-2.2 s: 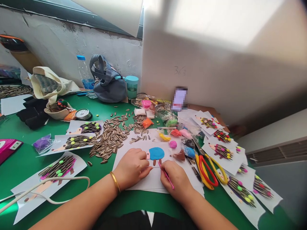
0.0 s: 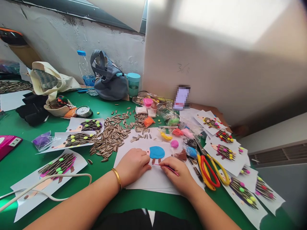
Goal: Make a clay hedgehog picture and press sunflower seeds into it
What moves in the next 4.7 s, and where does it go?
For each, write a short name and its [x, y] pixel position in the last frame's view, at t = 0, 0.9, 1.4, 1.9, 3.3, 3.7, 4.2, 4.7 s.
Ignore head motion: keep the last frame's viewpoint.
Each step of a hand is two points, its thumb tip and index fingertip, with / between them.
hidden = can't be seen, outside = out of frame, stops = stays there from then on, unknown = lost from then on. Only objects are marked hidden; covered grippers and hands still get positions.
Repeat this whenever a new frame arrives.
pink plastic sculpting tool: [168, 168] [163, 168] [163, 167] [165, 167] [174, 168] [177, 164] [187, 158] [188, 155]
left hand: [150, 167]/[146, 166] [150, 167]/[145, 166] [150, 167]/[146, 166] [150, 167]/[146, 166] [152, 166]/[150, 166] [157, 169]/[156, 171] [155, 163]/[157, 166] [155, 161]/[162, 160]
right hand: [162, 166]/[158, 166] [162, 166]/[157, 166] [162, 166]/[157, 167] [163, 167]/[159, 167] [170, 166]/[167, 168] [172, 162]/[170, 164] [186, 155]/[181, 148] [184, 158]/[182, 149]

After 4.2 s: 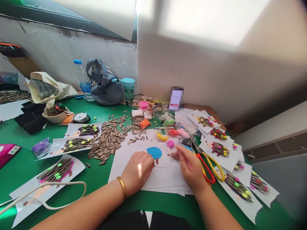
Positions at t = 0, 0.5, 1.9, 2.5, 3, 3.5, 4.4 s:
pink plastic sculpting tool: [181, 157] [183, 154] [170, 167] [168, 164] [172, 163] [177, 168] [170, 168]
brown clay lump in plastic wrap: [176, 155] [177, 155] [159, 165] [132, 138] stops
left hand: [152, 163]/[154, 167] [151, 161]/[157, 160] [153, 161]/[155, 162] [135, 144]/[140, 142] [141, 153]/[144, 151] unknown
right hand: [181, 154]/[176, 147] [179, 157]/[177, 149] [164, 168]/[160, 162] [166, 163]/[162, 160] [169, 162]/[165, 158] [171, 166]/[168, 163] [167, 165]/[163, 166]

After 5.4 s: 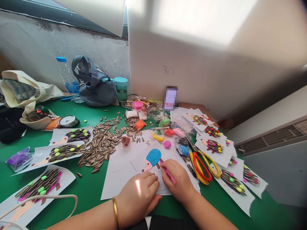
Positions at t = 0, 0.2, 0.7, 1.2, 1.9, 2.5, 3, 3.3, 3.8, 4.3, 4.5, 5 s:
pink plastic sculpting tool: [167, 172] [172, 169] [173, 167] [174, 168] [169, 183] [167, 183] [167, 178] [168, 178] [166, 174] [165, 173] [167, 172] [170, 171]
left hand: [158, 194]/[161, 189] [158, 195]/[160, 189] [158, 193]/[159, 189] [157, 192]/[158, 189] [158, 191]/[159, 190] [158, 190]/[159, 191] [156, 187]/[154, 190] [156, 187]/[154, 190] [155, 188]/[153, 190] [156, 190]/[157, 190] [156, 190]/[156, 190] [157, 190]/[157, 188]
right hand: [164, 168]/[161, 170] [168, 166]/[165, 164] [170, 165]/[167, 165] [170, 165]/[167, 166] [167, 177]/[166, 181] [165, 177]/[164, 182] [167, 176]/[162, 177] [167, 176]/[162, 177] [168, 173]/[163, 175] [167, 171]/[163, 173] stops

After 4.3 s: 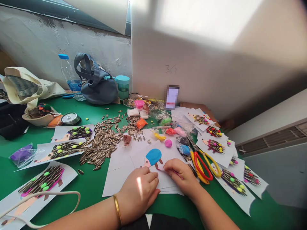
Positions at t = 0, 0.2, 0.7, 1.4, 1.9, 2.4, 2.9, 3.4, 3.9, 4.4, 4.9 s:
pink plastic sculpting tool: [166, 171] [168, 170] [171, 170] [170, 170] [174, 174] [167, 181] [174, 175] [171, 175] [170, 174] [174, 164] [167, 164]
right hand: [168, 169]/[164, 171] [168, 169]/[164, 171] [168, 167]/[164, 169] [166, 167]/[163, 170] [170, 171]/[166, 172] [165, 175]/[162, 180] [170, 170]/[167, 170] [170, 169]/[166, 169] [177, 173]/[167, 169] [178, 166]/[167, 157] [170, 167]/[161, 158]

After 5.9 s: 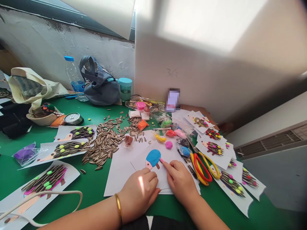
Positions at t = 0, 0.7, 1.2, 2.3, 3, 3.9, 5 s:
pink plastic sculpting tool: [167, 167] [167, 167] [168, 167] [163, 172] [162, 172] [162, 172] [168, 170]
right hand: [170, 170]/[162, 160] [170, 171]/[161, 161] [171, 169]/[165, 161] [165, 175]/[158, 163] [163, 174]/[157, 164] [164, 175]/[156, 164] [171, 172]/[164, 166]

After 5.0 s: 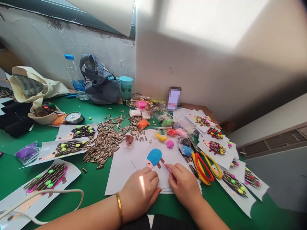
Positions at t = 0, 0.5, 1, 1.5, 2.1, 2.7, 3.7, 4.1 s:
pink plastic sculpting tool: [169, 169] [167, 172] [164, 175] [164, 175] [170, 165] [176, 162] stops
left hand: [158, 187]/[158, 188] [158, 187]/[157, 187] [158, 187]/[158, 187] [158, 187]/[158, 187] [158, 187]/[157, 189] [161, 187]/[159, 190] [153, 199]/[156, 186] [164, 204]/[163, 185]
right hand: [172, 171]/[165, 165] [169, 173]/[162, 166] [167, 177]/[160, 170] [167, 177]/[159, 167] [173, 167]/[168, 163] [179, 163]/[174, 157] [170, 177]/[165, 168] [171, 180]/[166, 172]

